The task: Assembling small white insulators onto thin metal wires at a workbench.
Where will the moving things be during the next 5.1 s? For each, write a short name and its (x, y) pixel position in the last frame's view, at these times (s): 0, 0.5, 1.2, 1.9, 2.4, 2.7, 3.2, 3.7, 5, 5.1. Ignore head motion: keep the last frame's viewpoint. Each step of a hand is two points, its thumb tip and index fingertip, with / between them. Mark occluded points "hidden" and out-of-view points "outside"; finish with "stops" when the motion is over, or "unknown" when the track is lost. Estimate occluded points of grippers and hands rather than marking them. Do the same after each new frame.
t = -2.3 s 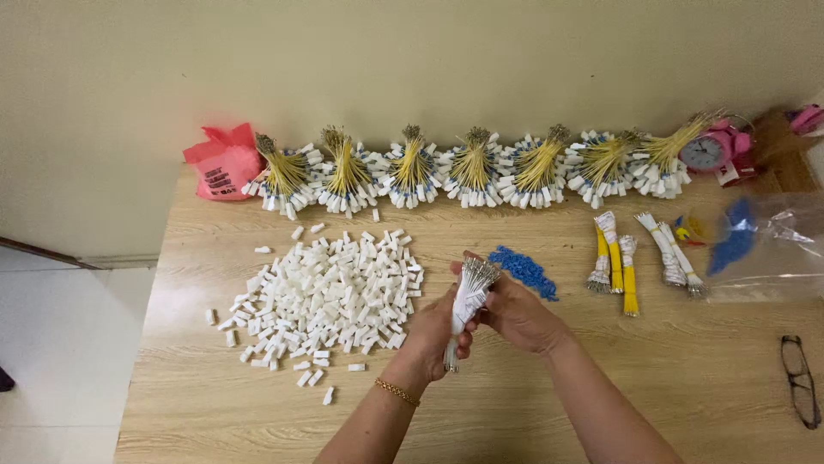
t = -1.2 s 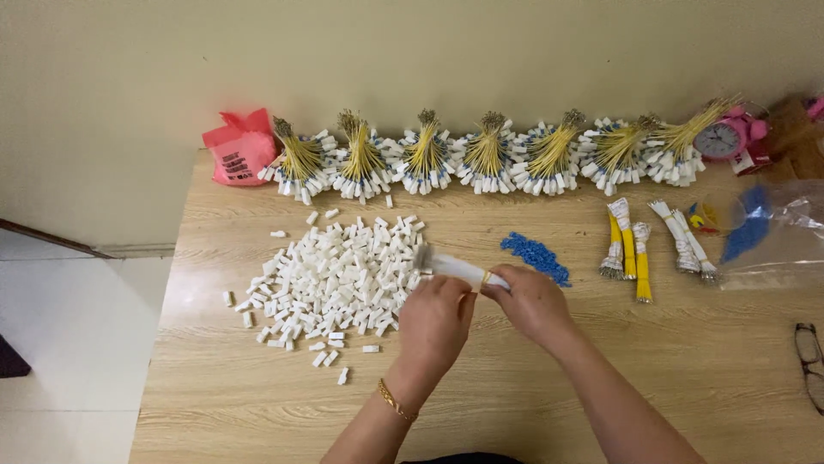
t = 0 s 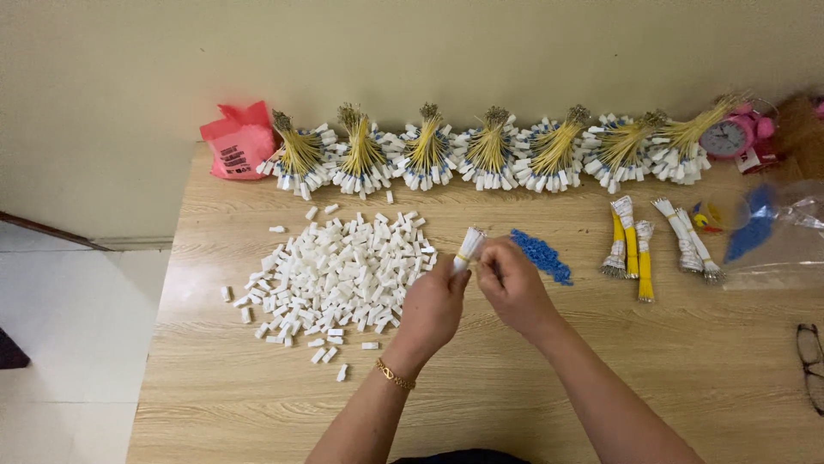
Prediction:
bundle of thin white wires: (461, 260) (453, 261) (455, 270) (456, 271) (451, 264) (464, 275) (456, 271) (469, 276) (491, 322) (493, 318)
white paper wrapper: hidden hidden hidden (507, 302) (493, 281) (510, 300) (513, 309) hidden (741, 244) (746, 242)
left hand: (469, 275)/(463, 270) (453, 272)/(451, 258) (459, 278)/(463, 269) (460, 285)/(465, 269) (456, 279)/(454, 255) (456, 287)/(466, 266) (463, 287)/(460, 263) (473, 287)/(472, 269) (483, 334)/(485, 319) (483, 329)/(485, 317)
right hand: (481, 267)/(486, 268) (477, 261)/(479, 258) (471, 266)/(467, 263) (488, 261)/(487, 253) (472, 266)/(472, 263) (511, 239)/(504, 247) (496, 267)/(493, 269) (493, 265)/(502, 252) (759, 205)/(759, 223) (769, 206)/(771, 222)

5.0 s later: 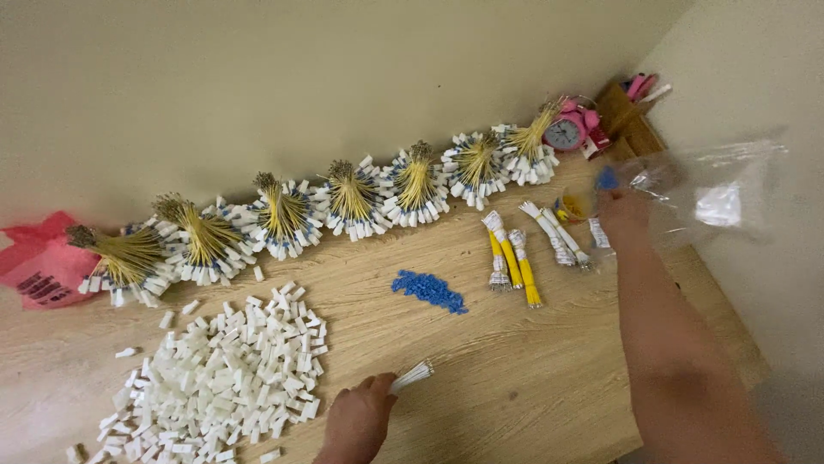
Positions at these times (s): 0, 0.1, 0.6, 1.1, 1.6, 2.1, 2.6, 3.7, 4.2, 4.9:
bundle of thin white wires: (397, 384) (398, 379) (408, 368) (415, 373) (404, 369) (379, 382) (378, 377) (393, 345) (369, 426) (398, 424)
white paper wrapper: (600, 233) (602, 234) (622, 373) outside outside outside outside hidden hidden hidden
left hand: (393, 399)/(392, 380) (391, 393)/(392, 377) (390, 364)/(397, 362) (399, 360)/(407, 359) (397, 376)/(414, 357) outside/(413, 463) outside (324, 459)/(326, 434) (318, 346)/(322, 322) (325, 339)/(329, 329)
right hand: (604, 195)/(608, 212) (611, 197)/(615, 212) outside/(667, 435) outside/(651, 459) outside outside (392, 414)/(390, 396) (387, 359)/(390, 331) (368, 444)/(362, 415) (422, 286)/(415, 277)

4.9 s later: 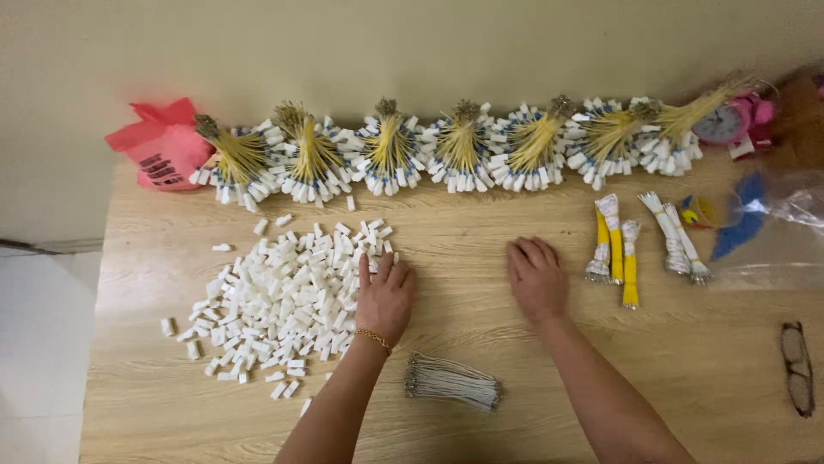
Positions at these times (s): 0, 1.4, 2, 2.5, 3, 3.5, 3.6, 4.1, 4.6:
pile of small blue sleeves: hidden (631, 344) (638, 349) (644, 353) stops
wrapped yellow wire bundles: (615, 249) (615, 249) (615, 249) (620, 246) (599, 227) (604, 231) (604, 231) (604, 229) (609, 222)
pair of wrapped white wire bundles: (675, 237) (675, 237) (675, 237) (675, 237) (675, 237) (668, 228) (651, 226) (644, 217) (645, 216)
pile of white insulators: (291, 299) (308, 291) stops
left hand: (407, 285)/(411, 275) (456, 351)/(467, 338) (439, 371)/(450, 355) (442, 371)/(453, 353) (444, 364)/(450, 347) (451, 364)/(455, 346) (454, 367)/(460, 347) (459, 366)/(466, 347) (447, 362)/(459, 340)
right hand: (512, 256)/(508, 245) (572, 300)/(573, 287) (621, 331)/(620, 314) (645, 306)/(658, 287) (625, 257)/(628, 250) (659, 254)/(679, 242) (646, 254)/(659, 240) (614, 264)/(638, 258) (622, 264)/(639, 252)

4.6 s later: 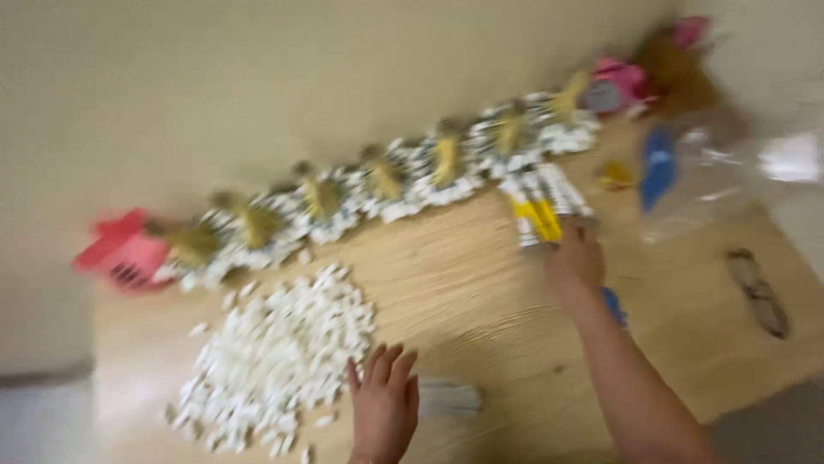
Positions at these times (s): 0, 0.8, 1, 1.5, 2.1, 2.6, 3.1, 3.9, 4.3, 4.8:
bundle of thin white wires: (440, 397) (420, 400) (415, 393) (401, 354) (399, 353) (415, 359) stops
pile of white insulators: (277, 367) (253, 369) (258, 368) (259, 372) stops
small bunch of metal-tipped wires: hidden hidden hidden hidden hidden (402, 306) (395, 336) (402, 339) stops
left hand: (411, 380)/(415, 356) (371, 286)/(353, 257) (372, 294)/(352, 266) (344, 326)/(334, 314) (300, 263)/(298, 261) (358, 314)/(355, 300) (381, 340)/(384, 336) (386, 347)/(389, 343) (370, 350)/(376, 339) (369, 351)/(374, 333)
right hand: (553, 246)/(567, 230) (434, 437)/(415, 382) (429, 408)/(409, 378) (418, 359)/(393, 341) (418, 348)/(401, 341) (404, 310)/(402, 310) (394, 344)/(390, 340) (385, 350)/(388, 348) (397, 354)/(394, 351) (396, 345)/(396, 341)

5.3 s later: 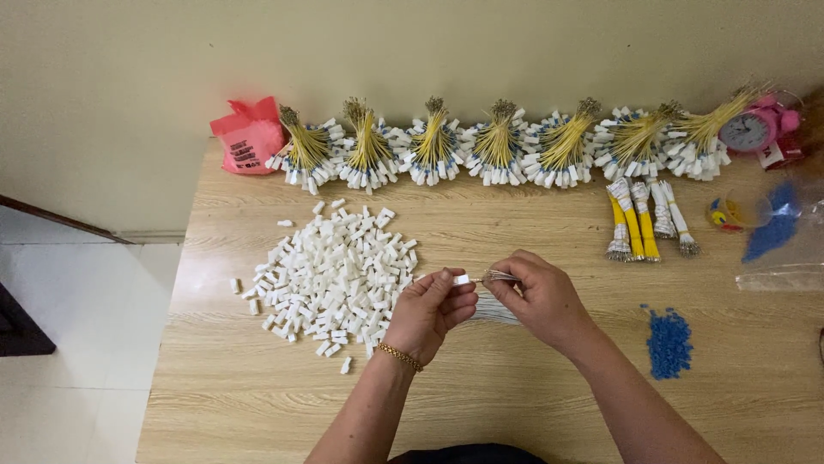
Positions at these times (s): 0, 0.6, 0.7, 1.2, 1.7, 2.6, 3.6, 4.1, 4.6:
small bunch of metal-tipped wires: (501, 276) (498, 279) (496, 281) (492, 278) (491, 279) (482, 279) (485, 242) (484, 254) (504, 265)
small white insulator: (461, 280) (463, 280) (466, 283) (464, 283) (464, 283) (464, 281) (460, 262) stops
left hand: (447, 272)/(462, 273) (452, 272)/(464, 276) (453, 273)/(465, 276) (456, 273)/(463, 277) (453, 274)/(460, 277) (459, 273)/(461, 279) (418, 247)/(408, 244) (411, 243)/(404, 245) (433, 251)/(428, 248)
right hand: (489, 281)/(488, 277) (489, 285)/(490, 281) (486, 288)/(486, 284) (481, 283)/(487, 282) (485, 287)/(485, 286) (480, 281)/(487, 288) (481, 241)/(474, 235) (485, 262)/(482, 263) (498, 274)/(498, 274)

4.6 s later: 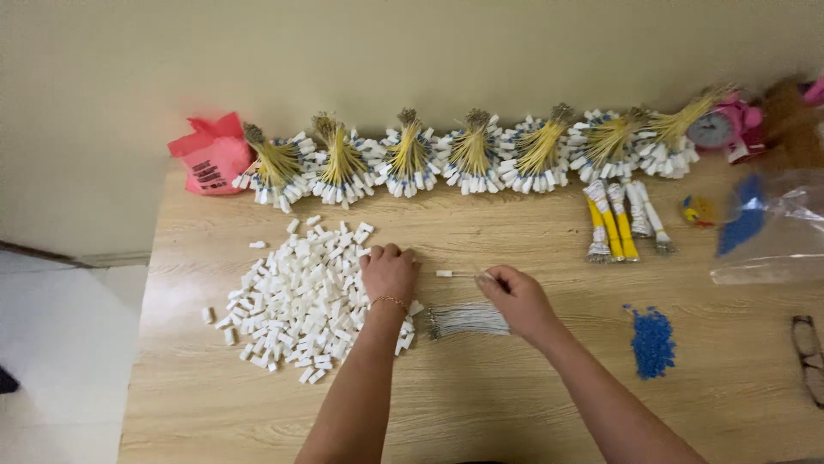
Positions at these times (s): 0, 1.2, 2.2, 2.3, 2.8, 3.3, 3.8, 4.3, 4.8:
small bunch of metal-tipped wires: (489, 277) (462, 302) (481, 302) (481, 302) (479, 301) (477, 307) (472, 306) stops
left hand: (416, 264)/(411, 260) (448, 309)/(448, 302) (435, 310)/(435, 296) stops
right hand: (484, 287)/(483, 286) (456, 311)/(456, 312) (465, 311)/(466, 307) (466, 313)/(468, 309) (469, 313)/(467, 308) (462, 317)/(460, 311) stops

